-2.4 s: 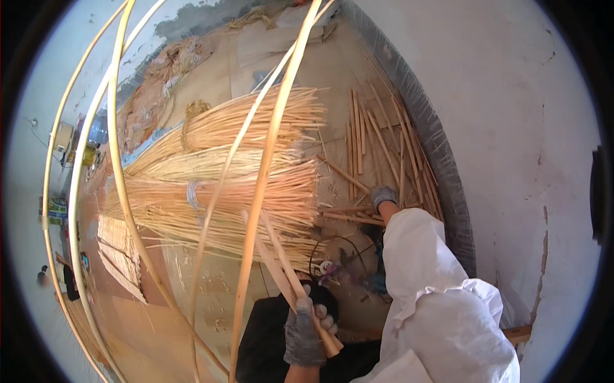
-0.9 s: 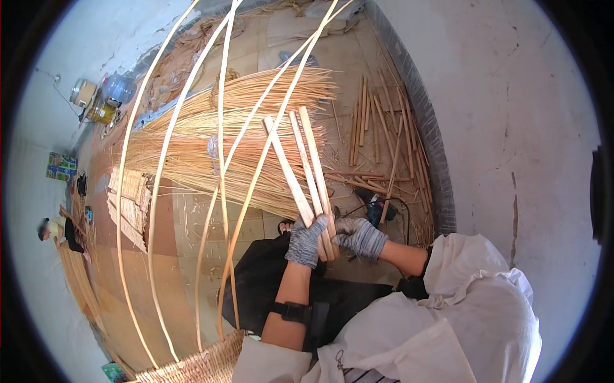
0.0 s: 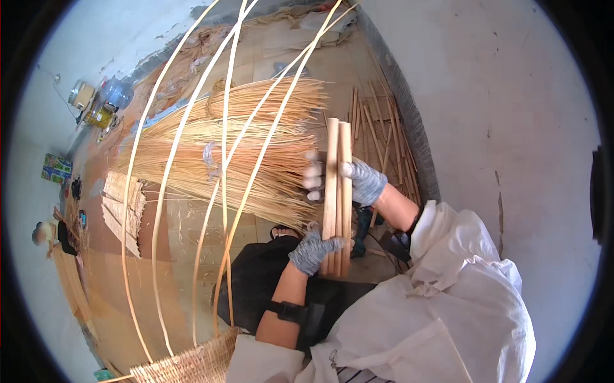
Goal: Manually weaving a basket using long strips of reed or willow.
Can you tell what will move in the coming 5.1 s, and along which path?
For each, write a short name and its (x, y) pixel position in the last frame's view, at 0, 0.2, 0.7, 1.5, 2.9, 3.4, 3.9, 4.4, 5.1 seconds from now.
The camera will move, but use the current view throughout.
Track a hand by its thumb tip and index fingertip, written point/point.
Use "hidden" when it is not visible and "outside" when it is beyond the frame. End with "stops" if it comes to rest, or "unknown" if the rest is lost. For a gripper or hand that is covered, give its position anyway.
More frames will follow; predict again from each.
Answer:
woven wicker basket with long stakes: (190, 364) (190, 364) (190, 364) (190, 364) (199, 360) (272, 374) outside (210, 361) (205, 364)
bundle of short wooden sticks: (337, 196) (335, 197) (338, 177) (414, 166) (339, 232) (259, 229) hidden hidden hidden
single wooden stick: hidden hidden hidden hidden hidden hidden hidden (137, 339) (310, 295)
left hand: (341, 238)/(343, 226) (332, 226)/(352, 225) (348, 237)/(340, 227) (329, 245)/(322, 233) outside outside outside outside outside
right hand: (337, 175)/(313, 165) (324, 143)/(327, 149) (315, 133)/(317, 140) (412, 169)/(411, 163) (329, 250)/(341, 237) (271, 246)/(280, 244) (288, 225)/(292, 221) (173, 361)/(165, 337) (315, 332)/(309, 329)

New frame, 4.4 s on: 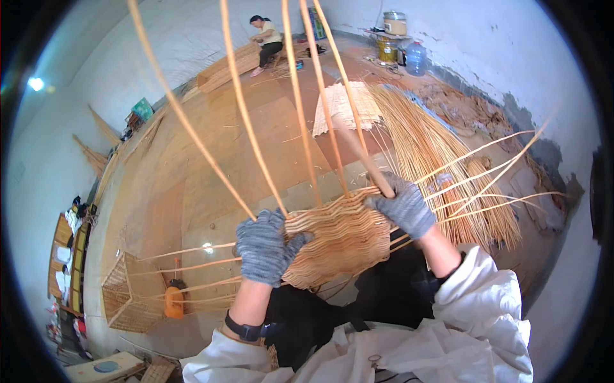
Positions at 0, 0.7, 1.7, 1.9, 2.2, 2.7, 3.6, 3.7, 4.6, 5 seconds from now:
woven wicker basket with long stakes: (334, 239) (330, 236) (336, 233) (332, 231) (320, 234) (315, 236) (331, 229) (332, 227) (330, 236) (332, 248)
single wooden stick: (365, 161) (425, 304) (387, 318) stops
left hand: (309, 238)/(281, 220) (307, 236)/(275, 207) (249, 235)/(249, 223) (248, 235)/(246, 218) (269, 231)/(256, 219) (269, 232)/(257, 216) (332, 198)/(330, 189) (334, 196)/(332, 190) (328, 186)/(313, 150) (329, 217)/(335, 197)
right hand: (368, 205)/(373, 192) (380, 324)/(376, 318) (274, 255)/(251, 232) (276, 252)/(257, 226) (273, 232)/(258, 218) (241, 75)/(242, 78) (400, 175)/(403, 167) (398, 173)/(401, 165) (330, 166)/(338, 164) (353, 217)/(356, 193)

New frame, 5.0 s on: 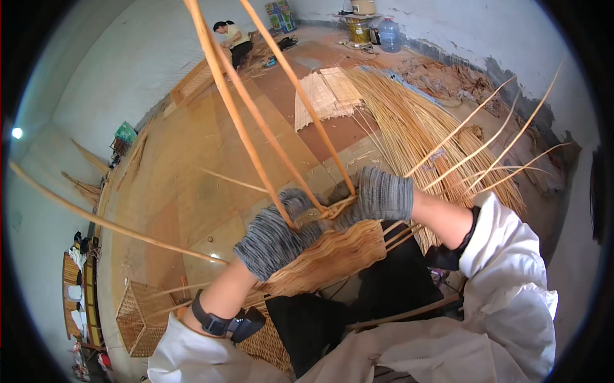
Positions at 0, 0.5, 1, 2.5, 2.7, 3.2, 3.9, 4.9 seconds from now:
woven wicker basket with long stakes: (324, 257) (315, 245) (336, 233) (349, 234) (343, 244) (342, 239) (360, 225) (345, 188)
left hand: (314, 227)/(317, 204) (312, 199)/(310, 185) (318, 217)/(318, 175) (350, 197)/(344, 193) (344, 215)/(340, 200) (338, 217)/(338, 193) (340, 227)/(341, 185) (373, 117)/(380, 99)
right hand: (338, 224)/(339, 196) (321, 179)/(332, 153) (378, 143)/(367, 144) (336, 151)/(336, 156) (309, 167)/(306, 165) (336, 184)/(322, 176) (419, 157)/(399, 154) (426, 192)/(407, 184)

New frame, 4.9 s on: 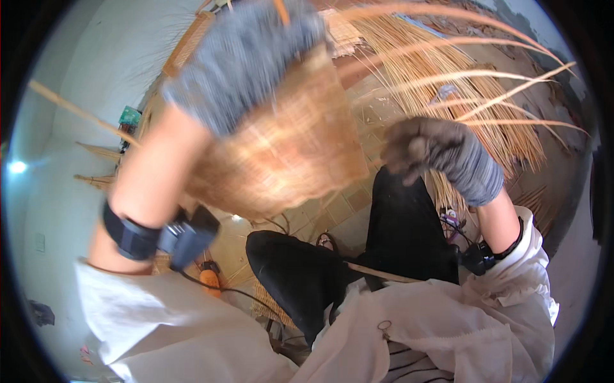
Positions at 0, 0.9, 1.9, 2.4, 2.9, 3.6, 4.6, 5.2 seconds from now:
woven wicker basket with long stakes: (283, 144) (66, 183) (206, 134) (255, 242) (287, 229) (275, 226) (303, 219) (291, 230)
right hand: (403, 138)/(381, 127) (414, 28)/(410, 28) (252, 6)/outside (284, 142)/(301, 159) (310, 131)/(327, 150) (301, 137)/(325, 153) (364, 119)/(368, 135) (346, 170)/(365, 122)

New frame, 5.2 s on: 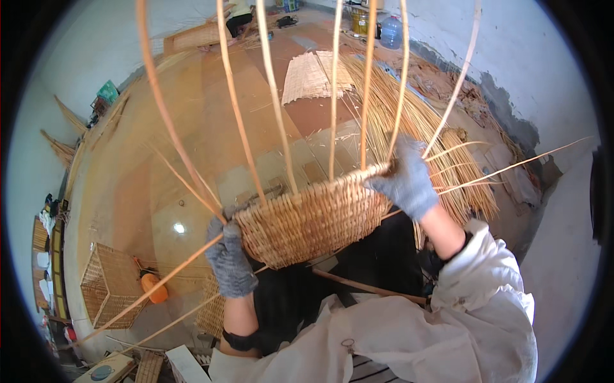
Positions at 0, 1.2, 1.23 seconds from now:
single wooden stick: (369, 287) (385, 275) (397, 258)
left hand: (232, 223)/(232, 212) (266, 228)/(262, 209) (267, 226)/(262, 207)
right hand: (368, 175)/(389, 143) (411, 290)/(409, 279) (425, 285)/(422, 273)

